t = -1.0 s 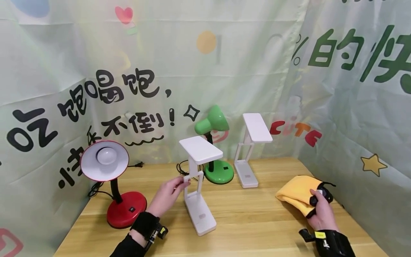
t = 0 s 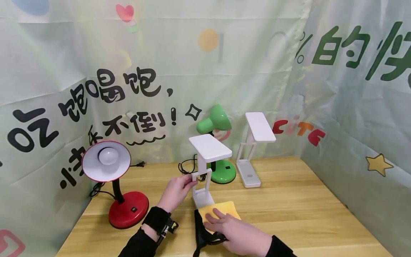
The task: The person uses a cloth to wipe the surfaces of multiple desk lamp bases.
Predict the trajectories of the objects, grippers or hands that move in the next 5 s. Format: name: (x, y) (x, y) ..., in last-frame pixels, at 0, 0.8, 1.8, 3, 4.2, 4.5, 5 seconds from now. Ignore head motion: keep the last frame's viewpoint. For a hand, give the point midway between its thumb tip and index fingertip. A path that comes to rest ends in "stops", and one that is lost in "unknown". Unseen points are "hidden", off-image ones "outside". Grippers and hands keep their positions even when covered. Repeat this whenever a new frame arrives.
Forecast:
yellow cloth with black trim: (255, 196) (209, 212) (211, 221) (202, 202) (211, 224) (207, 218) (200, 202)

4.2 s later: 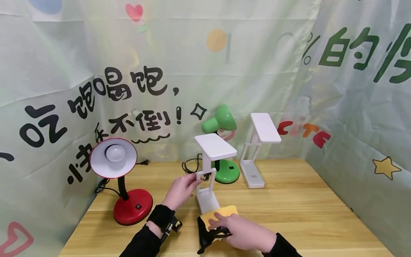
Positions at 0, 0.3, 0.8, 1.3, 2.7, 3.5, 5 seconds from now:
yellow cloth with black trim: (215, 223) (211, 217) (204, 201) (207, 208) (207, 211) (206, 206) (205, 205)
right hand: (224, 234) (217, 222) (210, 204) (214, 214) (212, 213) (211, 210) (211, 207)

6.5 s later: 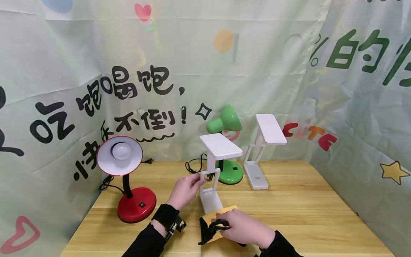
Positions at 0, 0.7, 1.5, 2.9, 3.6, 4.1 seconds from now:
yellow cloth with black trim: (215, 223) (207, 203) (212, 215) (207, 201) (217, 221) (243, 213)
right hand: (223, 229) (215, 207) (221, 218) (216, 201) (227, 228) (247, 206)

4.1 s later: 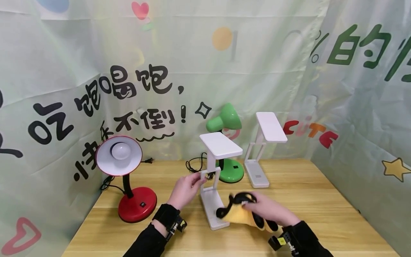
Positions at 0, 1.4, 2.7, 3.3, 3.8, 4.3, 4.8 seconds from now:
yellow cloth with black trim: (243, 212) (236, 213) (228, 198) (235, 217) (234, 216) (228, 197) (229, 202)
right hand: (248, 205) (238, 209) (232, 192) (237, 210) (237, 208) (232, 191) (233, 196)

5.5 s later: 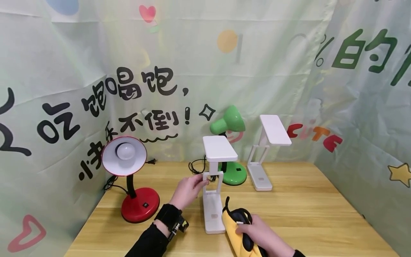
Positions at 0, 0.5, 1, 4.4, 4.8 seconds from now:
white folding desk lamp: (213, 177) (213, 177) (218, 181) (220, 183) (220, 183)
yellow cloth with black trim: (241, 233) (234, 210) (235, 196) hidden (233, 193)
left hand: (216, 182) (215, 183) (219, 187) stops
right hand: (243, 227) (239, 201) (239, 189) unknown

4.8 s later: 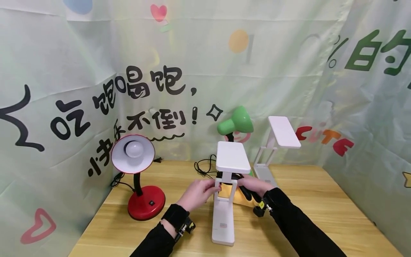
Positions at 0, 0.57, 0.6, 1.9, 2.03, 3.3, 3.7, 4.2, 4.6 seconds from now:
white folding desk lamp: (227, 184) (226, 184) (226, 184) (220, 179) stops
yellow cloth with black trim: (239, 195) (253, 208) (253, 210) (223, 224) (224, 223) (242, 234) (221, 237) (224, 236) (245, 231)
left hand: (227, 190) (227, 188) (227, 188) (222, 184) stops
right hand: (242, 181) (254, 202) (253, 203) (230, 242) (232, 239) (249, 250) outside (230, 253) (254, 246)

